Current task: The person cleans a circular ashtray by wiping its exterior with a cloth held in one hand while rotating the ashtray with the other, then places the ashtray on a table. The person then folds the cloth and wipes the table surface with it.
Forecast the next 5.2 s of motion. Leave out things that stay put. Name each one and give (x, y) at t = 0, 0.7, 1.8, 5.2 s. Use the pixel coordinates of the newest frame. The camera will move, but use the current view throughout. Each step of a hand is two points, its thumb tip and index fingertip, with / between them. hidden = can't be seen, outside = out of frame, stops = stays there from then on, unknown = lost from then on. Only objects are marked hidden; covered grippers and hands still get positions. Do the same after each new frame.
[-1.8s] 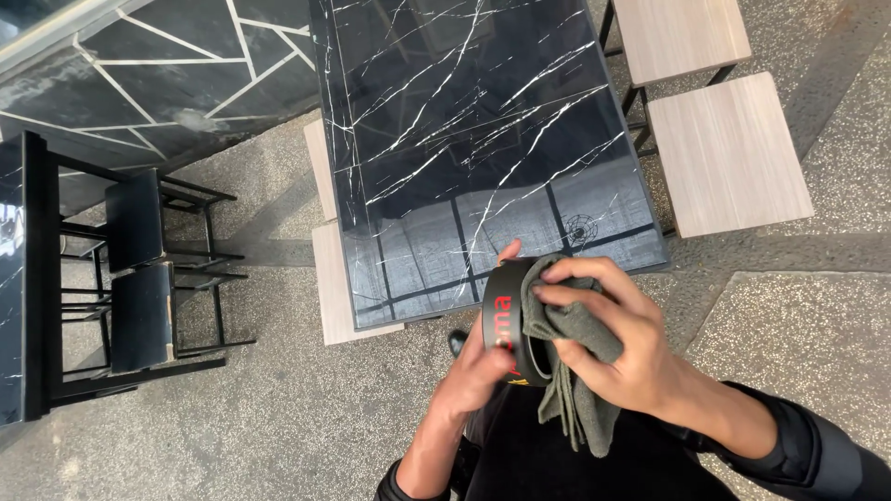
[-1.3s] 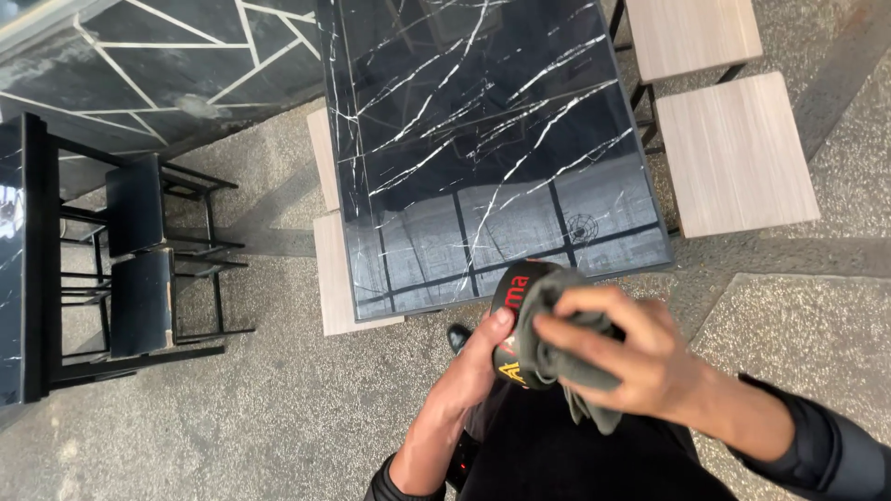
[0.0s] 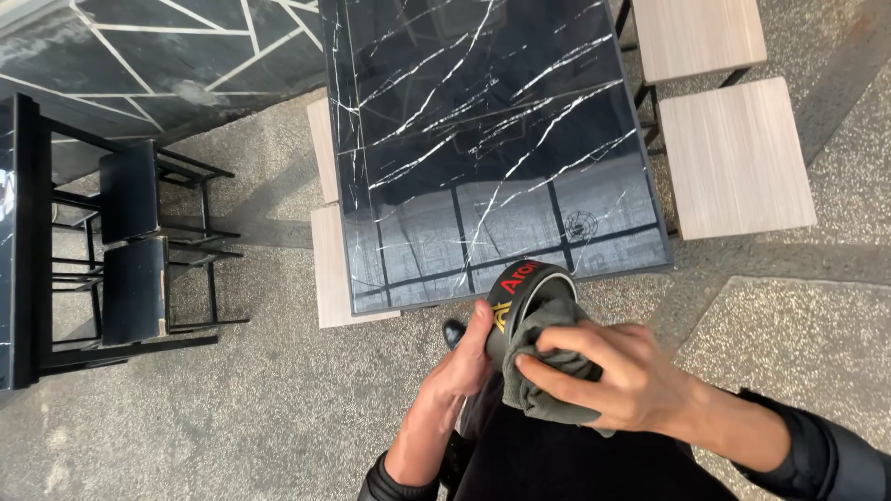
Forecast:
round black Aroma ashtray: (532, 313) (516, 288) (470, 313) (499, 318)
grey-green cloth: (555, 362) (568, 330) (581, 344) (609, 404)
left hand: (479, 304)/(541, 314) (486, 322)/(521, 266) (387, 335)/(467, 217) (442, 395)/(507, 288)
right hand: (537, 392)/(529, 351) (549, 338)/(535, 290) (566, 357)/(556, 304) (593, 417)/(585, 375)

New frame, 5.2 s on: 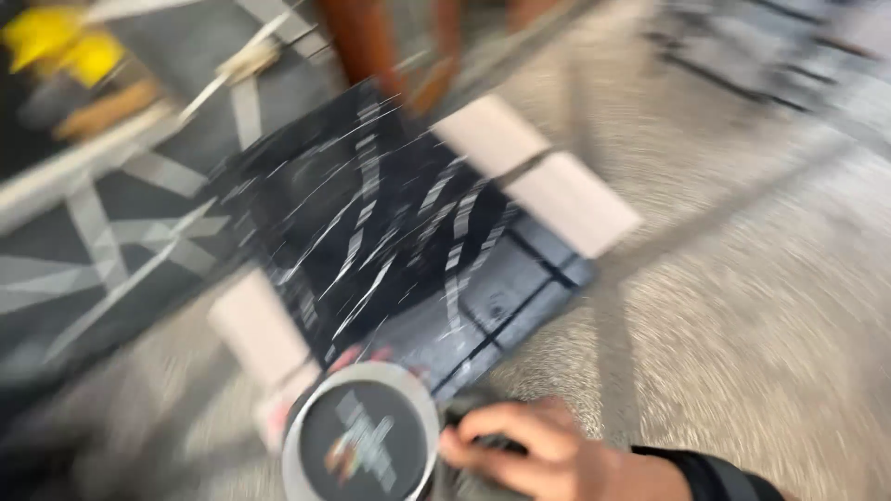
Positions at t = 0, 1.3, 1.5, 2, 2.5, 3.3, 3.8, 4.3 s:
round black Aroma ashtray: (362, 437) (331, 476) outside outside outside (302, 492) outside outside
grey-green cloth: (480, 452) (432, 436) (434, 471) (424, 464) (389, 495) (350, 448) (423, 424) (368, 482)
left hand: outside/(358, 406) outside/(282, 417) outside/(287, 436) outside/(339, 456) outside/(312, 449) outside/(277, 414) outside/(305, 418) outside/(296, 434)
right hand: (476, 473)/(451, 440) (432, 468)/(393, 443) outside/(394, 469) (419, 482)/(365, 462) outside outside/(306, 486) (413, 441)/(366, 401) outside/(331, 487)

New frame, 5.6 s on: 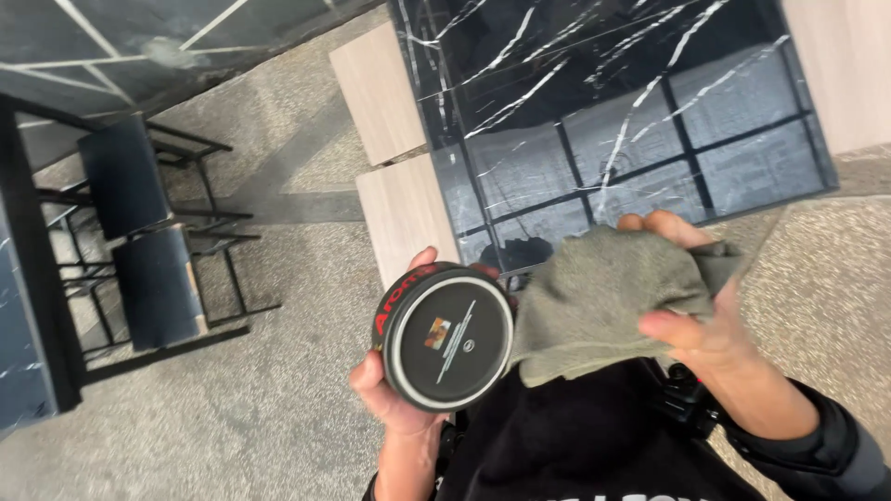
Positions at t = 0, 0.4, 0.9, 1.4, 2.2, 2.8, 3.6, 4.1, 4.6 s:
round black Aroma ashtray: (445, 335) (468, 323) (465, 347) (481, 347) (475, 344) (476, 325) (493, 345) (503, 325) (485, 308)
grey-green cloth: (613, 302) (634, 316) (532, 329) (560, 330) (552, 318) (549, 319) (562, 351) (570, 356) (571, 356)
left hand: (370, 350)/(436, 251) (397, 341)/(449, 243) (454, 406)/(446, 267) (499, 409)/(466, 283) (482, 402)/(463, 270) (506, 371)/(449, 265) (511, 370)/(481, 268) (511, 336)/(478, 252) (470, 322)/(449, 243)
right hand: (676, 335)/(656, 252) (615, 340)/(600, 286) (503, 353)/(491, 310) (539, 375)/(525, 336) (529, 333)/(514, 306) (529, 347)/(511, 312) (544, 358)/(536, 334) (546, 370)/(539, 345) (549, 369)/(541, 347)

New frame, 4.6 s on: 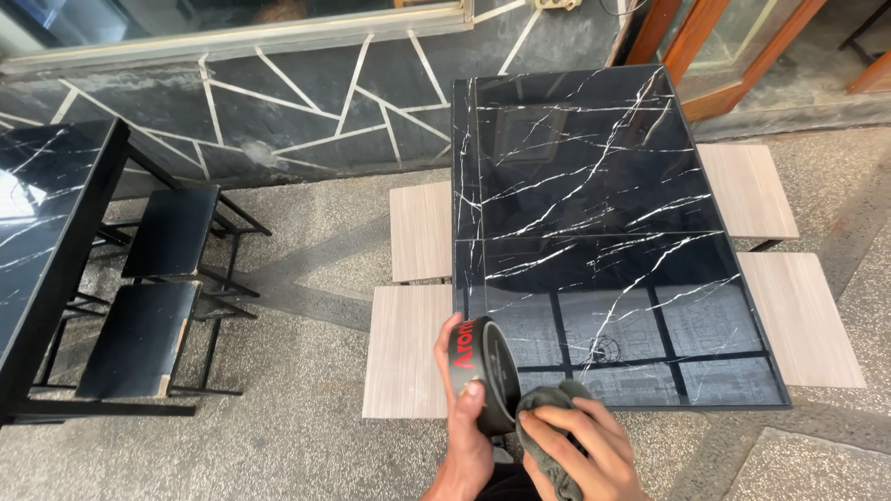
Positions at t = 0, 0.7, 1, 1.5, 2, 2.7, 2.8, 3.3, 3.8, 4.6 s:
round black Aroma ashtray: (483, 376) (477, 377) (483, 397) (484, 387) (484, 394) (512, 420) (497, 404) (497, 412) (514, 406) (500, 409)
grey-green cloth: (551, 431) (573, 414) (578, 420) (575, 438) (577, 439) (616, 424) (601, 449) (601, 449) (623, 442) (605, 428)
left hand: (474, 382)/(457, 318) (437, 395)/(439, 330) (442, 411)/(441, 331) (438, 417)/(449, 331) (433, 419)/(455, 330) (446, 429)/(494, 336) (438, 421)/(485, 329) (444, 440)/(481, 334) (447, 423)/(504, 329) (438, 404)/(506, 331)
right hand: (529, 443)/(528, 418) (547, 422)/(546, 394) (549, 424)/(550, 398) (555, 430)/(554, 402) (560, 437)/(559, 409) (584, 429)/(586, 393) (581, 444)/(581, 405) (582, 441)/(581, 407) (591, 430)/(596, 399) (577, 424)/(573, 389)

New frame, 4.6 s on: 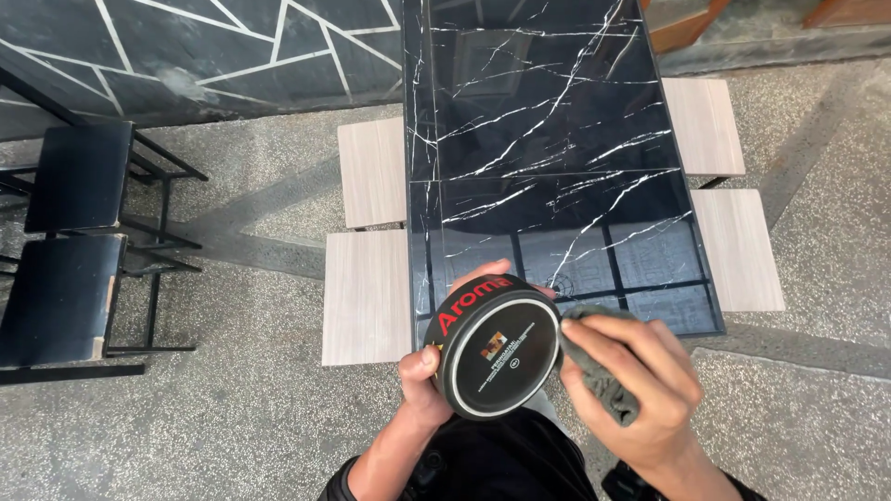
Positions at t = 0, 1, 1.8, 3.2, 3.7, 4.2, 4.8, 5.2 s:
round black Aroma ashtray: (494, 347) (509, 355) (486, 346) (484, 342) (475, 338) (472, 336) (471, 332) (487, 350)
grey-green cloth: (601, 362) (601, 355) (597, 385) (555, 355) (541, 367) (529, 386) (537, 346) (611, 401)
left hand: (428, 345)/(499, 260) (466, 358)/(536, 283) (413, 332)/(502, 270) (430, 342)/(489, 266) (432, 354)/(465, 263) (425, 349)/(460, 262) (427, 355)/(457, 266) (396, 343)/(499, 272)
right hand: (570, 357)/(572, 323) (571, 351)/(572, 317) (567, 382)/(559, 346) (530, 369)/(513, 339) (518, 371)/(505, 342) (511, 386)/(493, 353) (514, 377)/(496, 343) (585, 448)/(556, 401)

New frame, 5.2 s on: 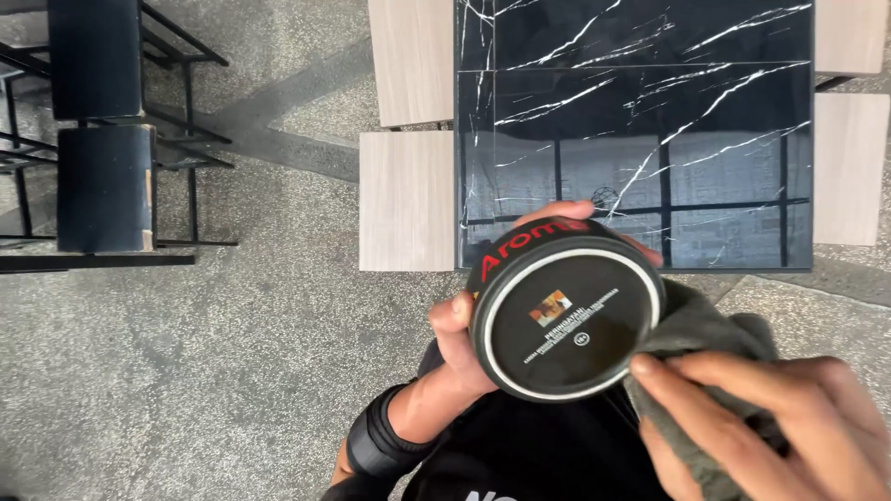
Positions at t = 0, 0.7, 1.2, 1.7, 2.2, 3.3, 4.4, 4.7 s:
round black Aroma ashtray: (565, 310) (575, 313) (566, 301) (563, 300) (565, 300) (554, 281) (552, 280) (564, 308)
grey-green cloth: (703, 383) (691, 333) (663, 324) (652, 320) (646, 330) (603, 375) (618, 355) (732, 378)
left hand: (457, 293)/(586, 211) (493, 324)/(587, 211) (506, 325)/(572, 206) (510, 324)/(563, 202) (524, 327)/(563, 202) (512, 302)/(542, 186) (482, 277)/(550, 189) (472, 265)/(599, 228)
right hand: (653, 424)/(635, 374) (639, 347)/(636, 307) (620, 336)/(615, 291) (623, 314)/(615, 279) (617, 311)/(620, 277) (590, 372)/(574, 336) (594, 382)/(577, 332) (714, 367)/(723, 340)

